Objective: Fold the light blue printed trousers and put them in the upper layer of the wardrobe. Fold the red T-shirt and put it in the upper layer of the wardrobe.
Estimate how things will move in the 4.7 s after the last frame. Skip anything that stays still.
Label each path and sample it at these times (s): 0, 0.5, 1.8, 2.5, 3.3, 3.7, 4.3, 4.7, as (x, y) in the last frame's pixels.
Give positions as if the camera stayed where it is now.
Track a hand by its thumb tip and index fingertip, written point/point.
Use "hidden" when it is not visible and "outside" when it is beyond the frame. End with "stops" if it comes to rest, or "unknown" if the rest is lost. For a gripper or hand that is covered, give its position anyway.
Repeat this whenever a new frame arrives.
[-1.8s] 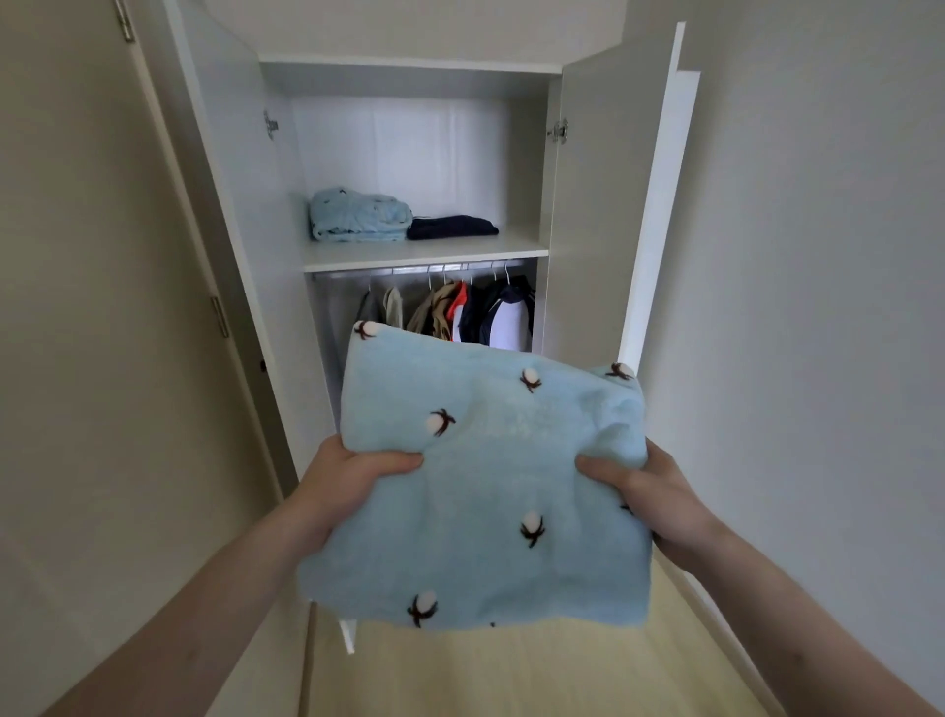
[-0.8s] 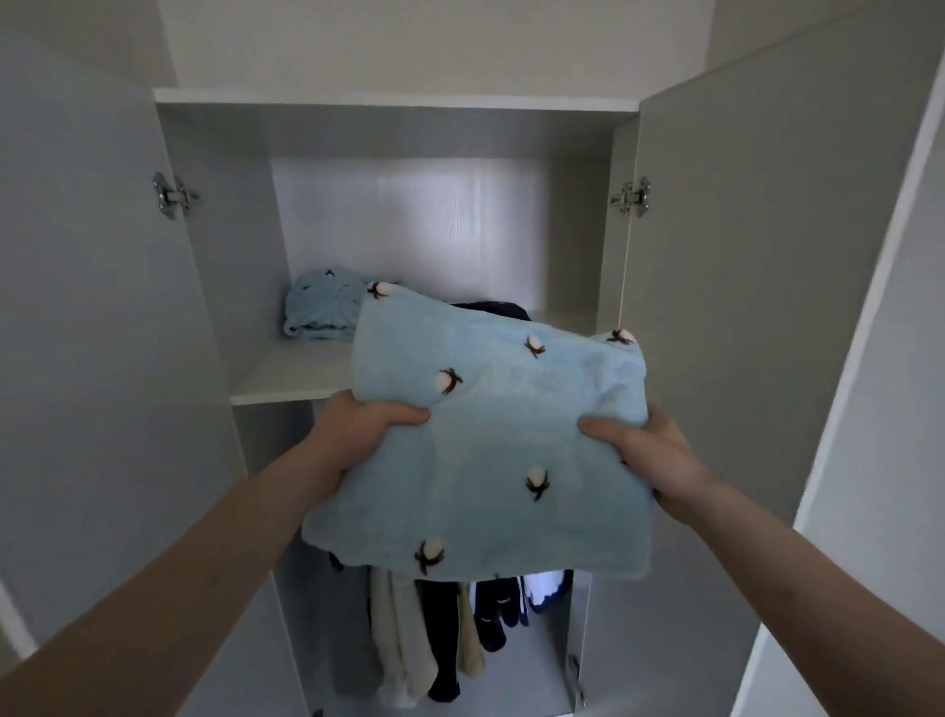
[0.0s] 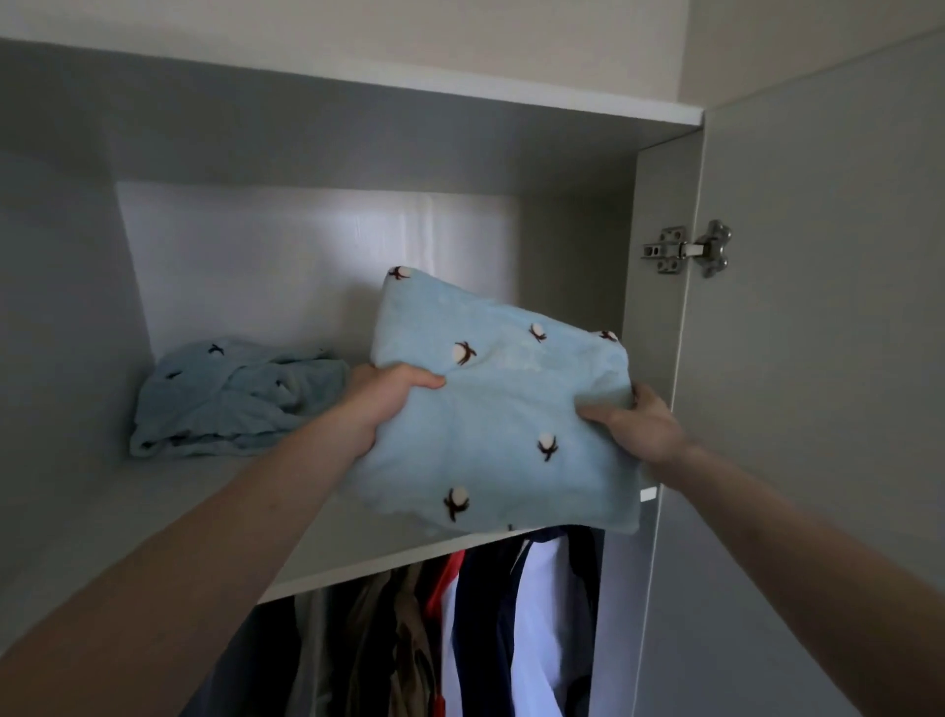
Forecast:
light blue printed trousers: (499, 414) (513, 351) (559, 358) (546, 365) (546, 365) hidden hidden hidden
left hand: (445, 383)/(422, 375) (506, 330)/(483, 323) (465, 416)/(469, 386) (469, 417)/(467, 388) (625, 545)/(651, 494) unknown
right hand: (576, 407)/(594, 390) (546, 389)/(557, 352) (533, 397)/(544, 378) (530, 423)/(557, 390) (712, 586)/(747, 521) unknown

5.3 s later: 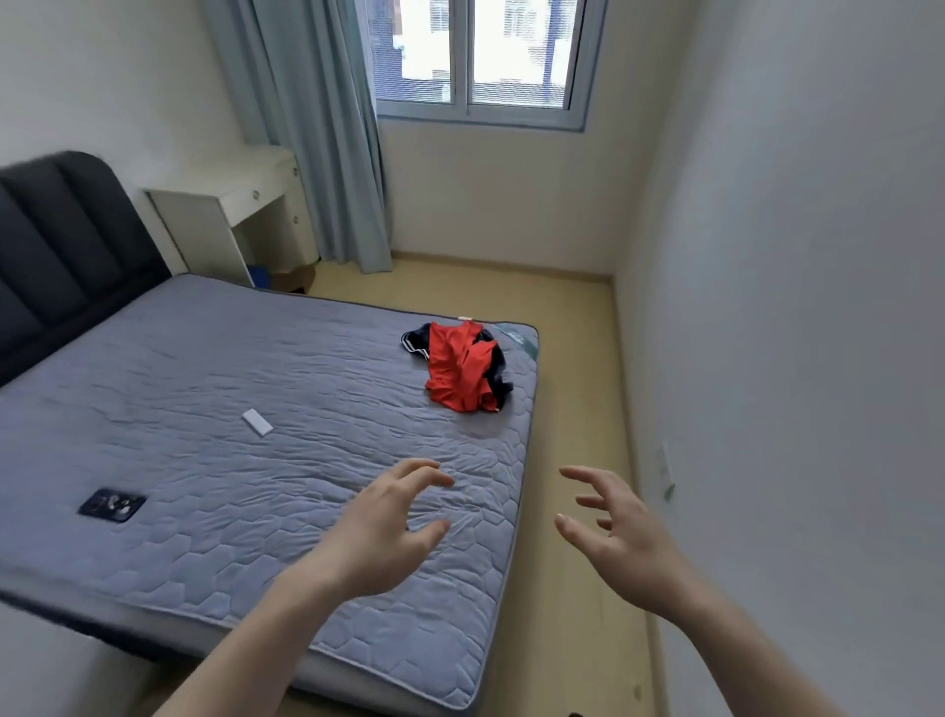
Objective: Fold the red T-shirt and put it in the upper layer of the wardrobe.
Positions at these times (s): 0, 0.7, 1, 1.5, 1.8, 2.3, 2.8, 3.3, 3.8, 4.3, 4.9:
red T-shirt: (461, 367) (461, 367) (461, 367) (461, 367) (461, 367) (463, 365) (457, 343) (481, 350) (488, 328) (472, 352) (459, 413)
left hand: (449, 520)/(455, 482) (483, 381)/(482, 365) (477, 344)/(473, 337) (459, 345)/(452, 344) (461, 353)/(455, 351) (462, 383)/(457, 382) (479, 357)/(463, 359) (454, 339)/(404, 333) (489, 375)/(455, 376) (455, 332)/(446, 338) (462, 292)/(464, 288)
right hand: (556, 516)/(559, 469) (565, 339)/(556, 323) (546, 315)/(539, 306) (517, 318)/(507, 315) (498, 330)/(485, 332) (491, 366)/(486, 373) (461, 296)/(456, 294) (463, 239)/(455, 243) (483, 262)/(466, 256) (505, 287)/(463, 279) (482, 354)/(445, 355)

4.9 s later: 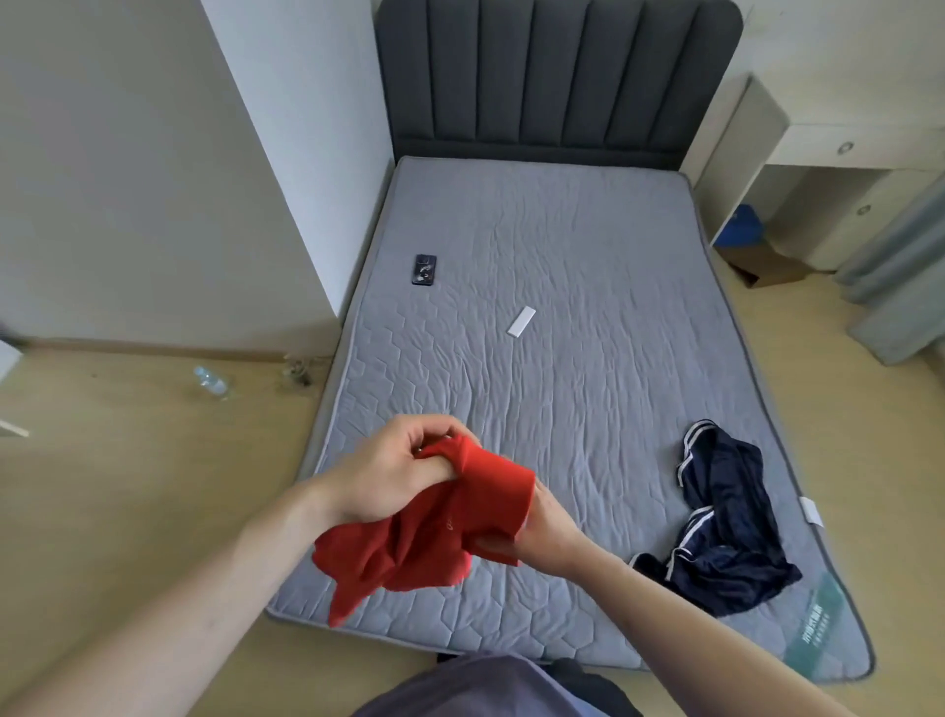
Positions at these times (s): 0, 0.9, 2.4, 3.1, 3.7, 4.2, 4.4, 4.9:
red T-shirt: (424, 525) (475, 562) (456, 508) (454, 514) (456, 507) (429, 491) stops
left hand: (468, 461)/(479, 461) (393, 524)/(380, 532) (360, 438)/(357, 438) (492, 643)/(492, 607) (474, 582)/(481, 569) (436, 564)/(442, 540) (397, 570)/(400, 553) (398, 579)/(394, 576)
right hand: (474, 540)/(491, 477) (592, 571)/(581, 564) (578, 479)/(579, 484) (529, 502)/(541, 515) (533, 463)/(536, 465) (416, 414)/(418, 414) (381, 436)/(376, 427) (435, 525)/(452, 519)

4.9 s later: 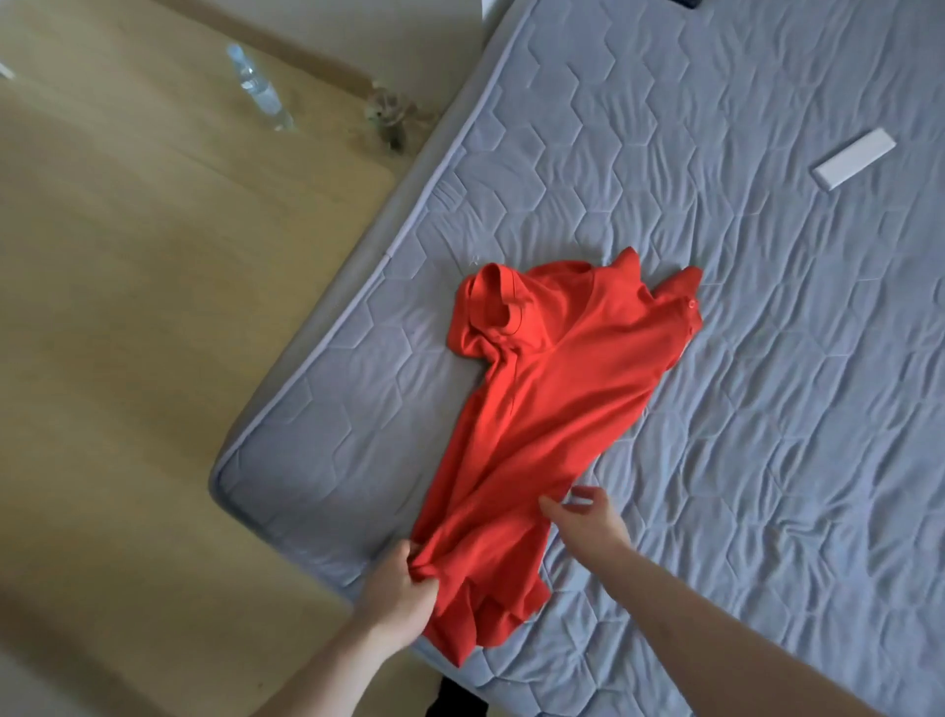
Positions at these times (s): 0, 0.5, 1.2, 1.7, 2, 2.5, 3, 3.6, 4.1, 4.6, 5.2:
red T-shirt: (539, 421) (535, 436) (537, 438) (539, 434) (538, 435) (550, 424) (509, 511) (491, 541) (484, 552) (480, 544) (495, 543)
left hand: (437, 571)/(432, 565) (382, 578)/(394, 575) (550, 324)/(485, 288) (482, 321)/(491, 319) (500, 294)/(477, 276) (542, 331)/(537, 306) (435, 448)/(460, 439) (433, 618)/(451, 539) (409, 631)/(421, 647) outside/(478, 712) (429, 547)/(423, 530)
right hand: (537, 503)/(568, 496) (510, 597)/(524, 595) (626, 358)/(660, 372) (634, 376)/(633, 367) (647, 333)/(650, 340) (664, 329)/(677, 311) (598, 565)/(575, 550) (535, 670)/(505, 606) (578, 668)/(560, 656) (482, 575)/(529, 594) (541, 613)/(541, 601)

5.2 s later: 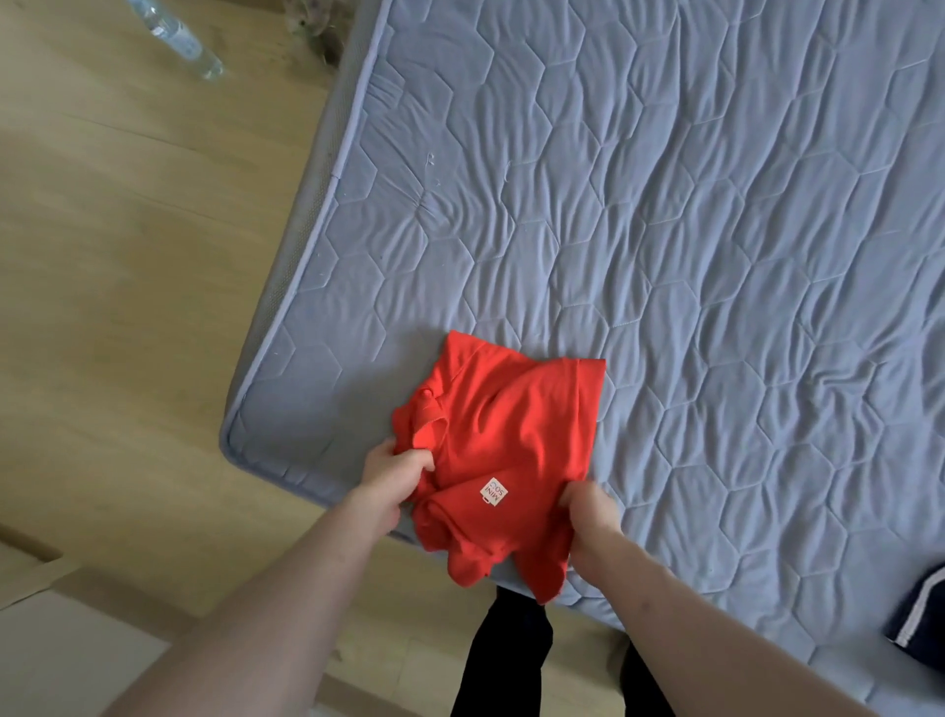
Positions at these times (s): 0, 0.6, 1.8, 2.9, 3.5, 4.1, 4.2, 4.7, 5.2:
red T-shirt: (505, 451) (502, 444) (522, 440) (552, 437) (560, 436) (584, 491) (604, 520) hidden hidden
left hand: (437, 466)/(432, 452) (423, 460)/(426, 455) (505, 468)/(431, 416) (544, 490)/(514, 539) (527, 406)/(509, 372) (522, 465)/(526, 446) (523, 498)/(529, 473) unknown
right hand: (563, 509)/(561, 497) (560, 483)/(560, 469) (532, 506)/(594, 436) (602, 476)/(612, 455) (588, 461)/(635, 463) (662, 507)/(651, 484) (706, 530)/(685, 501) unknown

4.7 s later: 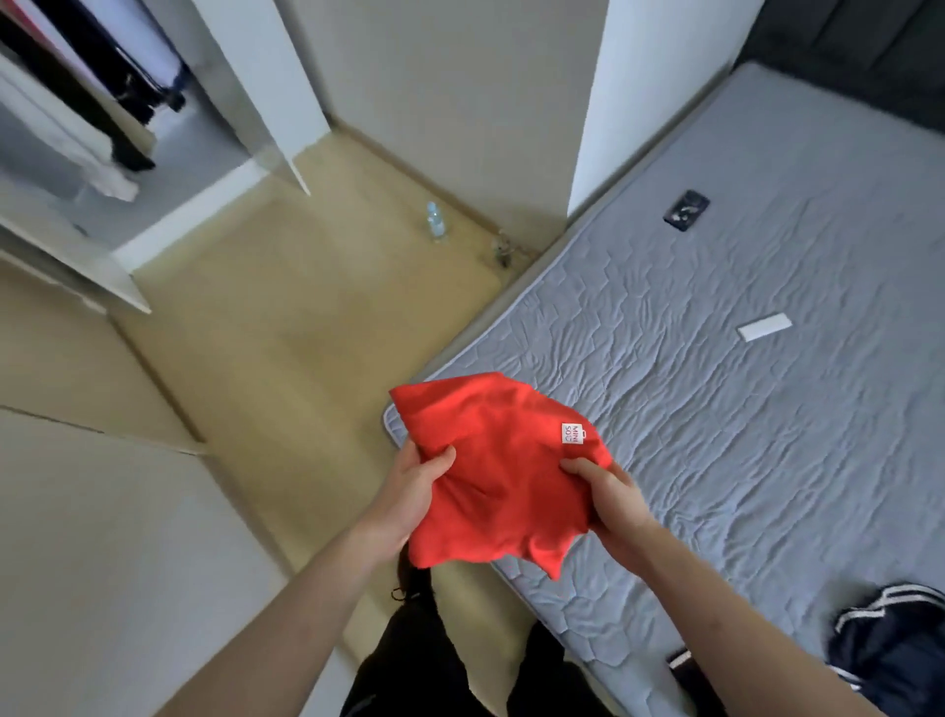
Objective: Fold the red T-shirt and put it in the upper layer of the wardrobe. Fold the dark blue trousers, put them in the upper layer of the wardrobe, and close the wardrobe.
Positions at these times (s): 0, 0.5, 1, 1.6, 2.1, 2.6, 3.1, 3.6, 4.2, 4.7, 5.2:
red T-shirt: (499, 473) (196, 344) outside outside outside outside outside outside outside outside outside
left hand: (455, 451)/(460, 430) (116, 321)/(111, 296) outside outside outside outside outside outside outside outside outside
right hand: (557, 464)/(557, 452) (256, 328)/(272, 316) (33, 123)/(52, 119) outside outside outside outside outside outside outside outside

